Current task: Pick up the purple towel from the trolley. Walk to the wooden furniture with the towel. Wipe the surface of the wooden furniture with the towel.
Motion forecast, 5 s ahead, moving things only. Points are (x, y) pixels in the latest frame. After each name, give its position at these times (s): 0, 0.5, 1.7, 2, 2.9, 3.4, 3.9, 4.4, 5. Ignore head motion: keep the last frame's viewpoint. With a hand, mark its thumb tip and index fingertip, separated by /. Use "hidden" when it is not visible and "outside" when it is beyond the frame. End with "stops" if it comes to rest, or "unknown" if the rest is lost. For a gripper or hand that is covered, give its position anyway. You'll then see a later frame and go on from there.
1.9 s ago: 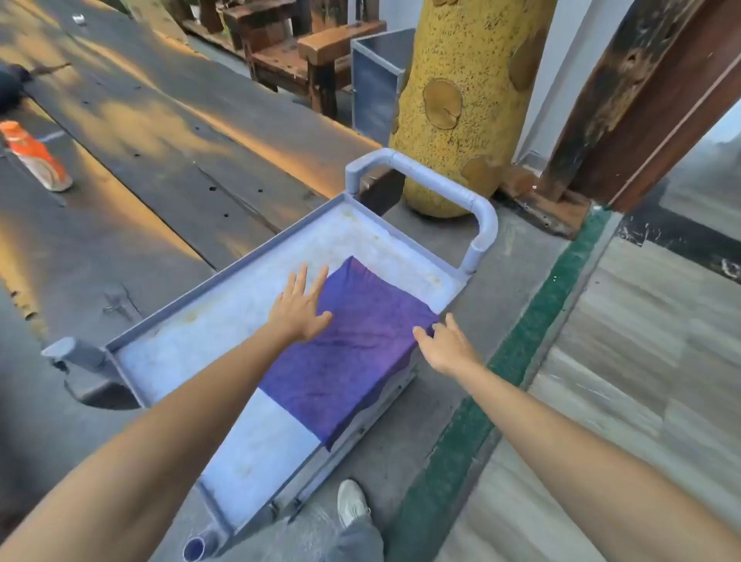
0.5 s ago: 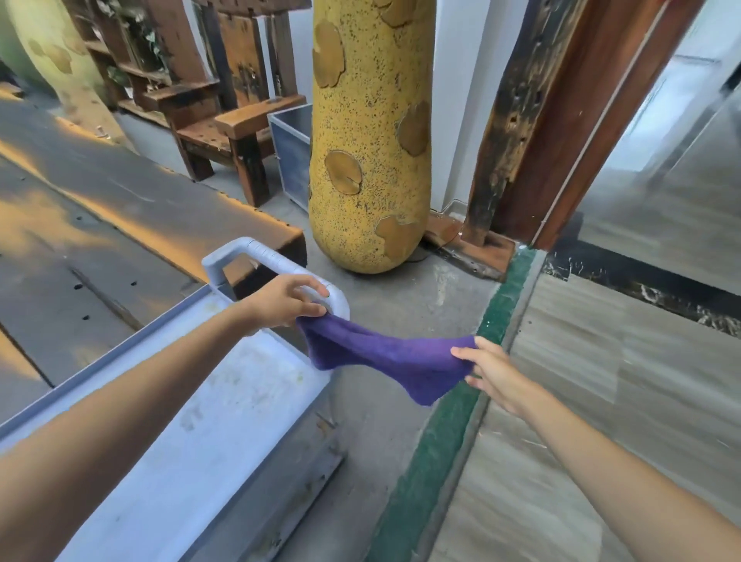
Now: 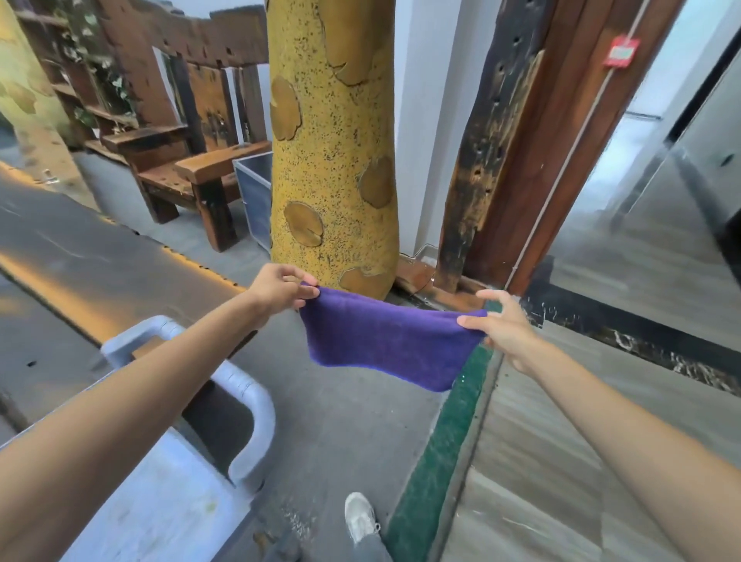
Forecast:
purple towel: (389, 338) (366, 246) (223, 206) (184, 193) (157, 159) (152, 140) (135, 109) (141, 74) (144, 35)
left hand: (318, 294)/(314, 288) (312, 225)/(310, 223) (167, 219)/(166, 223) (133, 214)/(135, 218) (110, 173)/(114, 174) (109, 146)/(113, 148) (98, 112)/(103, 115) (115, 79)/(119, 77) (132, 36)/(136, 37)
right hand: (457, 322)/(474, 298) (408, 252)/(421, 251) (256, 189)/(259, 192) (218, 179)/(217, 181) (195, 154)/(190, 153) (190, 135)/(187, 135) (173, 108)/(171, 109) (175, 77)/(173, 76) (171, 28)/(167, 26)

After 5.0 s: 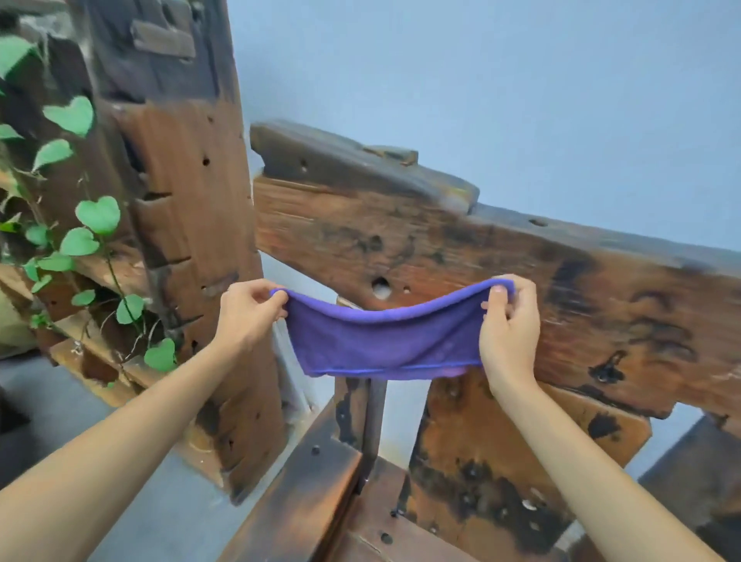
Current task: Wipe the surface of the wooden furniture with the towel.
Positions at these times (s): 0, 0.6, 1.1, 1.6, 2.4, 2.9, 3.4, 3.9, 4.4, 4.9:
purple towel: (388, 340) (334, 141) (321, 184) (351, 192) (300, 176) (307, 174) (376, 201) (428, 237) (402, 229) (397, 224)
left hand: (280, 294)/(293, 293) (274, 188)/(265, 201) (265, 81)/(277, 94) (285, 81)/(307, 119) (261, 100)/(298, 123) (271, 106)/(292, 121) (278, 116)/(292, 117) (377, 136)/(371, 152) (383, 125)/(377, 149) (380, 113)/(366, 152)
right hand: (500, 284)/(489, 280) outside (282, 104)/(290, 122) (322, 115)/(333, 132) (271, 102)/(289, 127) (291, 107)/(303, 131) (367, 128)/(368, 151) (426, 151)/(444, 178) (414, 149)/(423, 176) (408, 145)/(409, 159)

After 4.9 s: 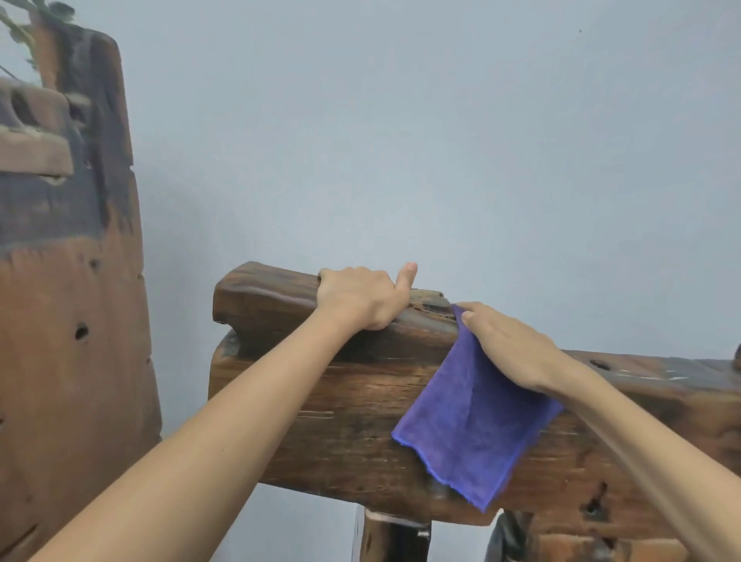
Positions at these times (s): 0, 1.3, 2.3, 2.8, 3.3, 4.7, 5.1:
purple towel: (477, 411) (518, 411) (665, 444) (608, 433) (630, 441) (719, 446) (621, 433)
left hand: (412, 265)/(376, 304) (482, 316)/(434, 301) (524, 317)/(477, 331) (502, 297)/(471, 306) (503, 300)/(477, 295) (500, 311)/(462, 331) (509, 313)/(478, 330)
right hand: (472, 308)/(450, 314) (494, 312)/(475, 331) (622, 353)/(613, 371) (552, 335)/(537, 361) (543, 341)/(543, 380) (668, 376)/(622, 353) (565, 350)/(558, 370)

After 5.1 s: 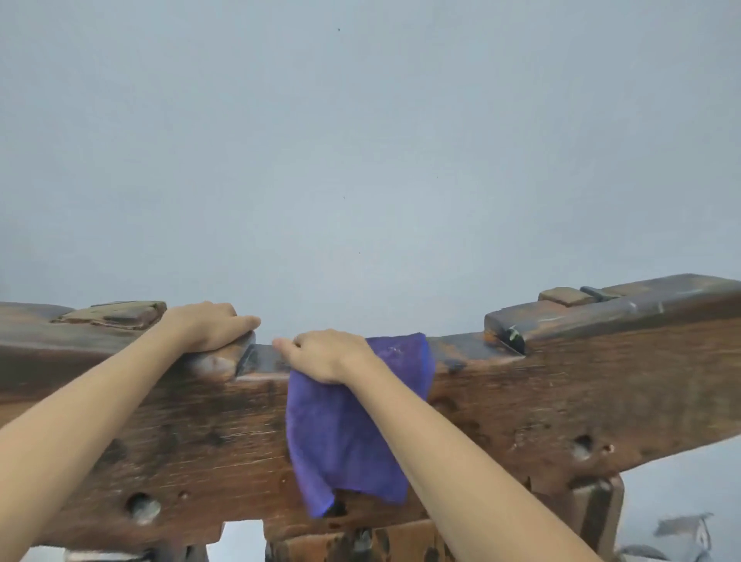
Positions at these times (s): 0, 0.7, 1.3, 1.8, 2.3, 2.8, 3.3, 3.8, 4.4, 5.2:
purple towel: (347, 423) (420, 401) (448, 393) (470, 403) (470, 403) (469, 399) (476, 420) (473, 399) (547, 379) (541, 394)
left hand: (256, 315)/(233, 335) (336, 323)/(313, 354) (336, 332)/(315, 360) (336, 335)/(319, 360) (338, 334)/(317, 359) (334, 334)/(316, 364) (335, 334)/(317, 362) (334, 334)/(316, 361) (334, 334)/(314, 357) (353, 329)/(339, 349)
right hand: (278, 347)/(302, 367) (362, 326)/(377, 339) (399, 327)/(413, 337) (430, 328)/(433, 344) (420, 327)/(434, 344) (413, 328)/(427, 337) (434, 301)/(440, 313) (462, 283)/(448, 289) (503, 296)/(505, 308) (490, 315)/(486, 304)

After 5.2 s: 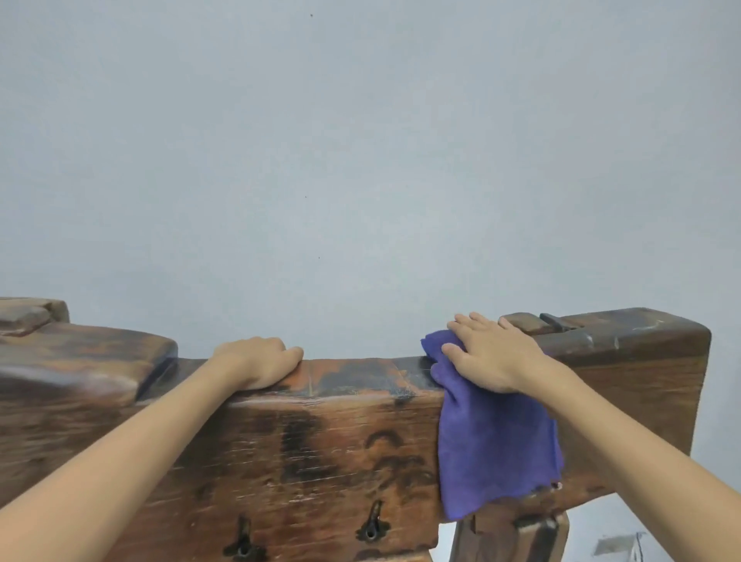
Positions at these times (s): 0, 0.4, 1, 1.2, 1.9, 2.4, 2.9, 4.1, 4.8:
purple towel: (492, 426) (503, 390) (512, 409) (518, 400) (583, 374) (667, 369) (532, 374) (648, 372) (500, 376)
left hand: (296, 344)/(279, 365) (286, 349)/(264, 382) (292, 350)/(275, 369) (293, 350)/(274, 368) (437, 322)/(416, 348) (461, 282)/(479, 332) (435, 278)/(460, 321) (429, 341)/(403, 356) (418, 346)/(392, 349)
right hand: (445, 339)/(444, 325) (502, 319)/(499, 329) (464, 366)/(459, 338) (449, 342)/(441, 328) (526, 308)/(505, 306) (629, 303)/(620, 322) (478, 331)/(466, 304) (600, 319)/(574, 315) (454, 325)/(446, 316)

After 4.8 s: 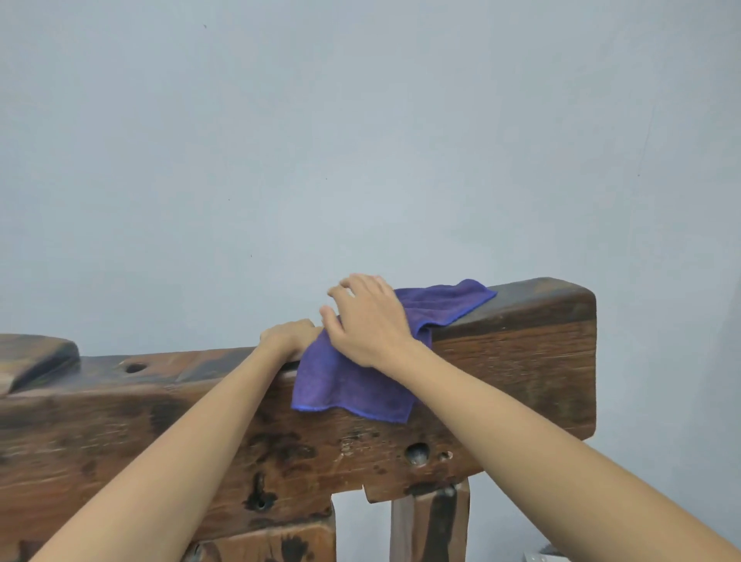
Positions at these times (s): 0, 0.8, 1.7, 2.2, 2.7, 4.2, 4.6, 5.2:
purple towel: (376, 353) (522, 309) (445, 345) (454, 324) (475, 344) (530, 299) (436, 332) (404, 327)
left hand: (319, 331)/(304, 337) (321, 322)/(310, 341) (324, 324)/(312, 345) (322, 324)/(311, 337) (457, 307)/(444, 299) (481, 251)/(482, 239) (386, 287)/(381, 303) (337, 303)/(338, 322)
right hand: (321, 308)/(329, 300) (507, 276)/(522, 287) (431, 305)/(441, 294) (417, 292)/(442, 299) (511, 320)/(549, 304) (572, 231)/(583, 206) (393, 295)/(393, 290) (360, 308)/(360, 297)

